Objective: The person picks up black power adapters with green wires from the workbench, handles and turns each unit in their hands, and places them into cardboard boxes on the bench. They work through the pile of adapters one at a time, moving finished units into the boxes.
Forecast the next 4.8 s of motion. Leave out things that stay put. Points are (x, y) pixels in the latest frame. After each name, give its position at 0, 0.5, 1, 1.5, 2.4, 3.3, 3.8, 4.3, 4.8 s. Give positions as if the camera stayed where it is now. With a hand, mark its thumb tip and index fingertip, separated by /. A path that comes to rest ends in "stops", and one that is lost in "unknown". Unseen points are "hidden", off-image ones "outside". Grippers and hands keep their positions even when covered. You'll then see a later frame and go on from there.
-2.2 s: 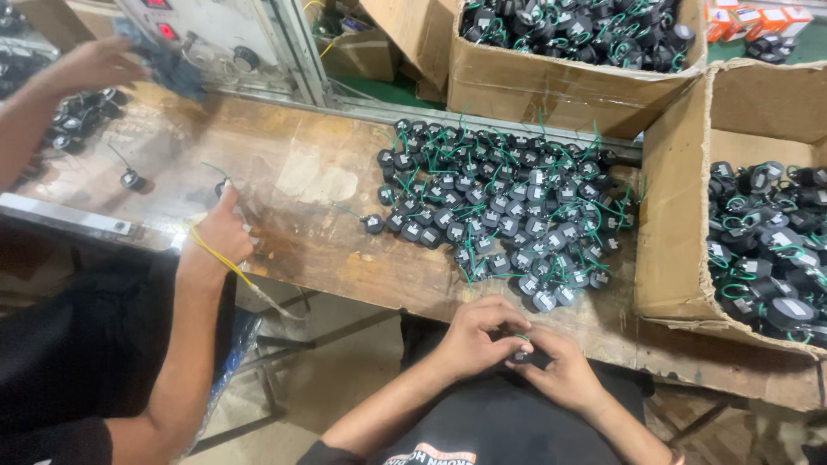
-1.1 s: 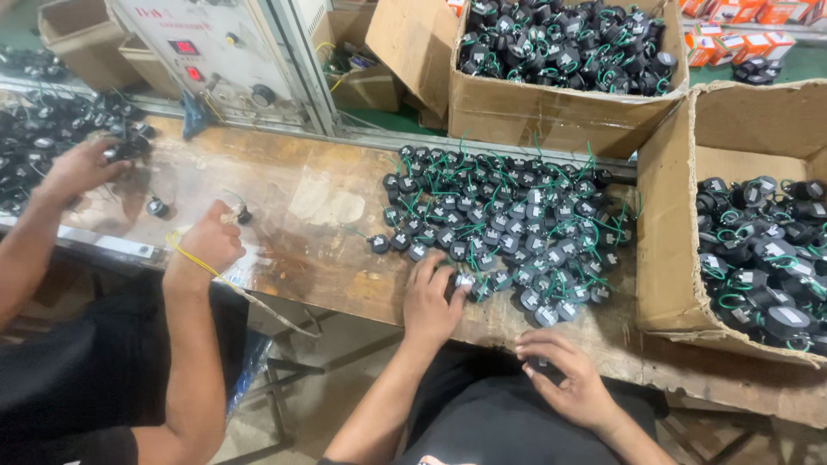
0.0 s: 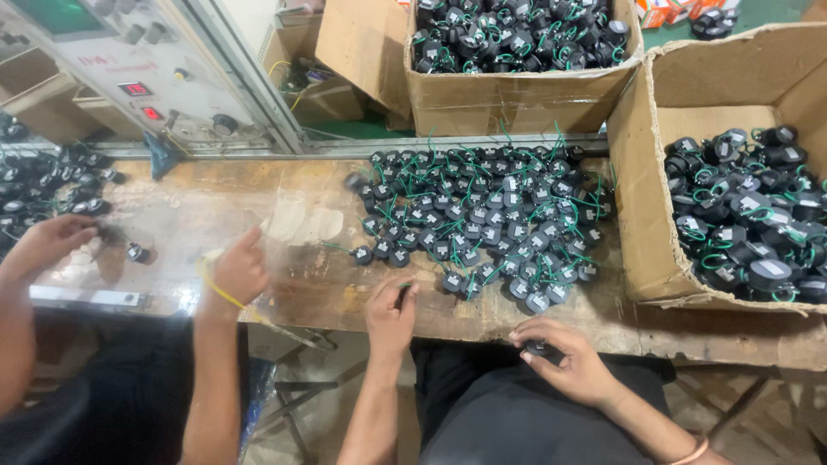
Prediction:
black adapter with green wire: (404, 296) (527, 344) (524, 350) (531, 350) (527, 346) (553, 333) (549, 335) (545, 352) (540, 355)
black adapter with green wire: (454, 280) (454, 280) (454, 280) (454, 280) (454, 280) (454, 280) (431, 284) (528, 346) (523, 355)
left hand: (416, 288)/(414, 281) (526, 324)/(531, 309) (517, 334)/(511, 320) (504, 338)/(511, 328) (519, 338)/(513, 328) (447, 281)/(440, 260) (438, 286)/(427, 270) (522, 329)/(524, 319) (515, 339)/(498, 331)
right hand: (526, 356)/(519, 341) (518, 362)/(508, 337) (518, 363)/(518, 337) (525, 369)/(516, 351) (514, 366)/(517, 339) (526, 343)/(535, 325) (529, 344)/(520, 320) (517, 368)/(512, 336) (513, 373)/(511, 344)

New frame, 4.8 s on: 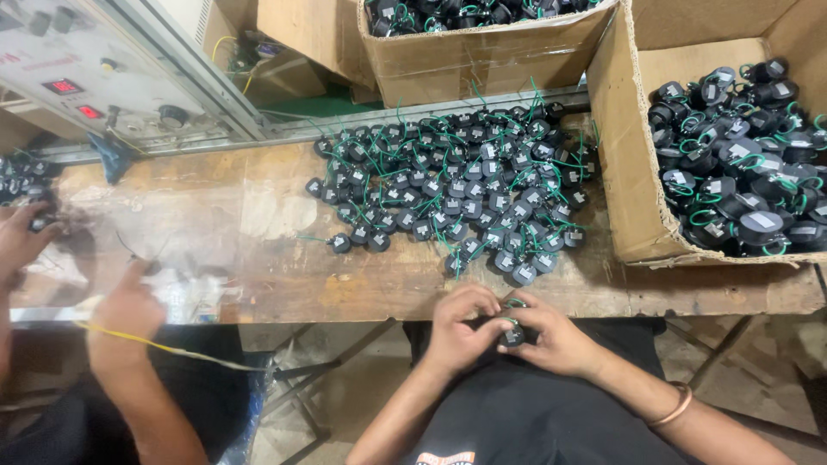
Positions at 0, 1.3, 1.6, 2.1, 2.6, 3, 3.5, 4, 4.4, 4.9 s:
black adapter with green wire: (512, 333) (554, 304) (543, 322) (550, 320) (543, 329) (571, 301) (574, 303) (569, 293) (554, 312) (559, 305)
black adapter with green wire: (380, 242) (398, 278) (519, 316) (521, 315) (515, 327) (551, 294) (555, 296) (550, 286) (533, 306) (537, 295)
black adapter with green wire: hidden hidden hidden (405, 220) (405, 220) (404, 221) (413, 261) (397, 262) (513, 317) (526, 321)
black adapter with green wire: hidden hidden hidden (423, 232) (423, 232) (423, 232) (432, 267) stops
left hand: (502, 320)/(484, 314) (403, 281)/(393, 267) (507, 326)/(516, 321) (507, 317)/(509, 304) (505, 317)/(494, 316) (420, 242)/(411, 219) (434, 266)/(411, 240) (406, 264)/(403, 262) (516, 297)/(509, 287) (511, 323)/(513, 315)
right hand: (504, 352)/(499, 323) (539, 328)/(536, 306) (518, 343)/(505, 308) (516, 336)/(517, 303) (514, 342)/(516, 313) (553, 310)/(540, 284) (558, 312)/(542, 289) (558, 300)/(541, 275) (530, 325)/(518, 292) (530, 310)/(529, 282)

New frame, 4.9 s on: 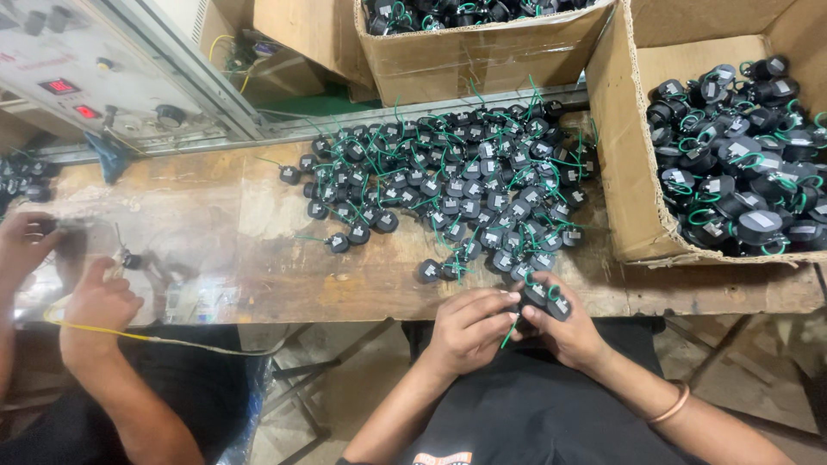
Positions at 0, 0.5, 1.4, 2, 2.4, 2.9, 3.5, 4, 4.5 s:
black adapter with green wire: (557, 305) (557, 301) (564, 303) (560, 283) (561, 300) (561, 312) (783, 152) hidden hidden
black adapter with green wire: (535, 294) (538, 294) (542, 293) (544, 275) (544, 288) (543, 299) (757, 133) hidden hidden
black adapter with green wire: (523, 322) (521, 321) (528, 316) (523, 282) (529, 295) (516, 301) (721, 145) hidden hidden
black adapter with green wire: (429, 271) (429, 271) (429, 271) (465, 300) (521, 316) (513, 327) (747, 165) hidden hidden
left hand: (508, 324)/(510, 316) (511, 303)/(508, 297) (439, 288)/(420, 265) (469, 303)/(466, 291) (509, 304)/(518, 300) (502, 314)/(485, 306) (456, 271)/(466, 247) (439, 253)/(447, 238) (444, 270)/(449, 266)
right hand: (528, 310)/(527, 281) (539, 312)/(526, 283) (544, 309)/(528, 283) (552, 295)/(537, 262) (534, 314)/(534, 276) (528, 329)/(530, 290) (778, 165)/(783, 126) (638, 259)/(634, 244) (509, 336)/(496, 287)

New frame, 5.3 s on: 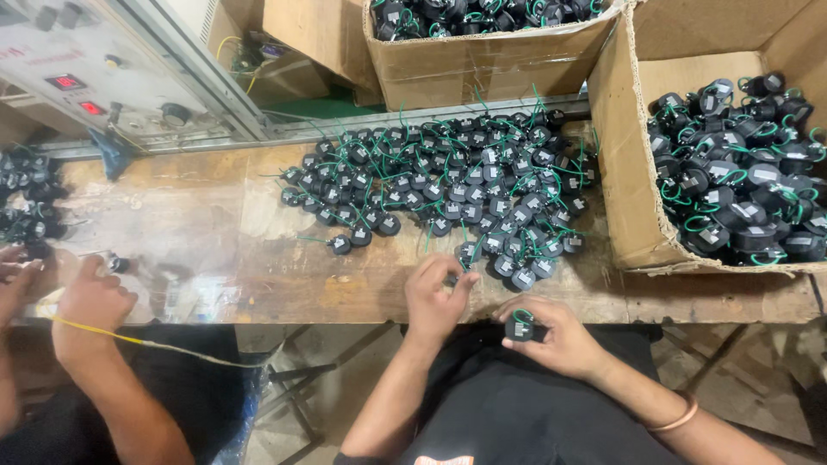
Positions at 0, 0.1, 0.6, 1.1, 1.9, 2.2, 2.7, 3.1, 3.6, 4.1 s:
black adapter with green wire: (519, 327) (520, 327) (524, 325) (525, 313) (527, 332) (538, 328) hidden hidden hidden hidden
black adapter with green wire: (452, 276) (461, 275) (418, 271) (406, 268) (507, 332) (523, 319) (526, 310) (533, 324) (533, 327) hidden
black adapter with green wire: (468, 253) (470, 252) (448, 263) (448, 263) (448, 263) (448, 263) (460, 281) (517, 318) (512, 326) (533, 327)
left hand: (483, 281)/(465, 271) (481, 280)/(465, 257) (429, 271)/(421, 256) (409, 274)/(403, 270) (506, 316)/(481, 311) (428, 269)/(407, 257) (445, 291)/(444, 286) (501, 299)/(503, 289) (500, 305)/(483, 302) (407, 252)/(394, 232)
right hand: (507, 343)/(503, 319) (508, 341)/(501, 317) (513, 336)/(500, 310) (511, 332)/(503, 290) (502, 346)/(502, 322) (509, 336)/(506, 309) (510, 330)/(500, 296) (508, 339)/(504, 305) (506, 340)/(509, 312) (506, 343)/(520, 324)

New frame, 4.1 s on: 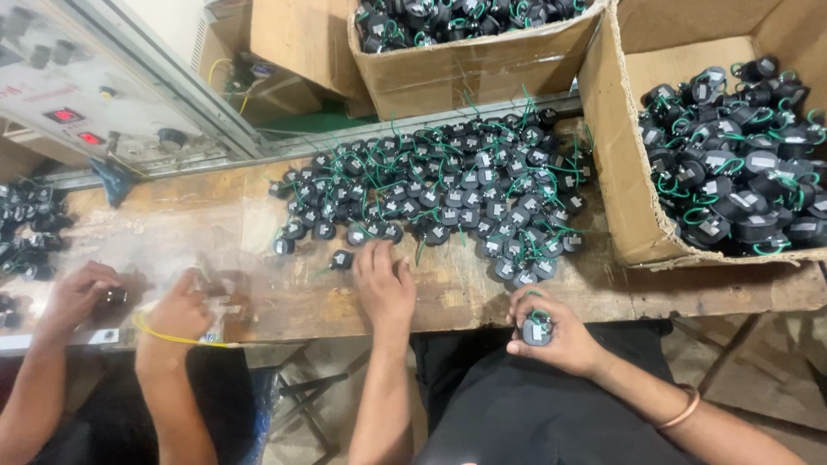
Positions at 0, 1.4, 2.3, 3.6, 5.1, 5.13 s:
black adapter with green wire: (536, 331) (535, 337) (560, 314) (567, 300) (662, 317) (685, 314)
black adapter with green wire: (390, 232) (509, 338) (534, 310) (546, 295) (630, 299) (651, 297)
black adapter with green wire: (341, 260) (341, 260) (347, 279) (533, 314) (613, 291) (633, 290)
black adapter with green wire: (357, 235) (357, 235) (357, 235) (393, 282) (589, 302) (608, 297)
left hand: (406, 262)/(391, 243) (511, 327)/(489, 320) (361, 270)/(336, 254) (398, 273)/(394, 261) (384, 282)/(378, 280) (379, 283)/(374, 281)
right hand: (510, 348)/(523, 328) (509, 356)/(506, 326) (536, 332)/(525, 299) (551, 309)/(537, 281) (612, 319)/(614, 284) (629, 315)/(634, 281)

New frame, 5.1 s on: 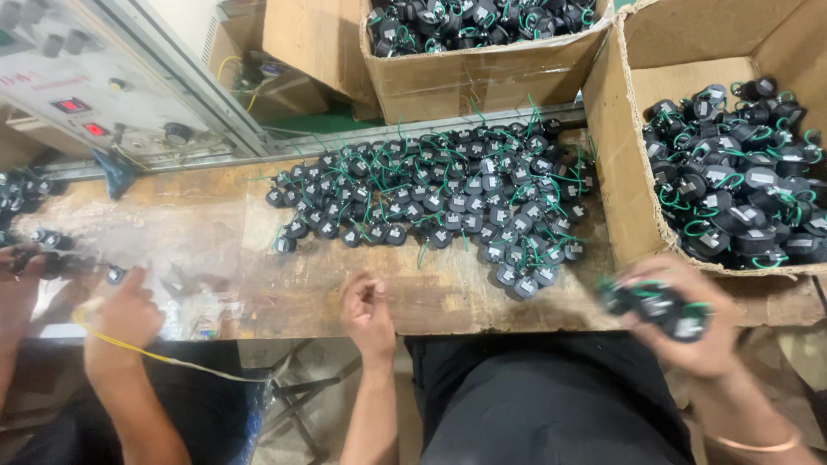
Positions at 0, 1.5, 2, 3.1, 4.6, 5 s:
black adapter with green wire: (350, 236) (497, 316) (514, 342) (519, 344) (532, 340) (545, 343)
black adapter with green wire: hidden (365, 235) (365, 235) (365, 235) (517, 326) (525, 339)
left hand: (381, 284)/(376, 282) (501, 329)/(489, 315) (506, 345)/(513, 326) (508, 342)/(509, 328) (503, 309)/(504, 302) (500, 322)/(506, 311)
right hand: (631, 323)/(637, 289) (514, 353)/(504, 298) (512, 362)/(505, 323) (514, 356)/(512, 326) (514, 347)/(503, 300) (523, 362)/(513, 332)

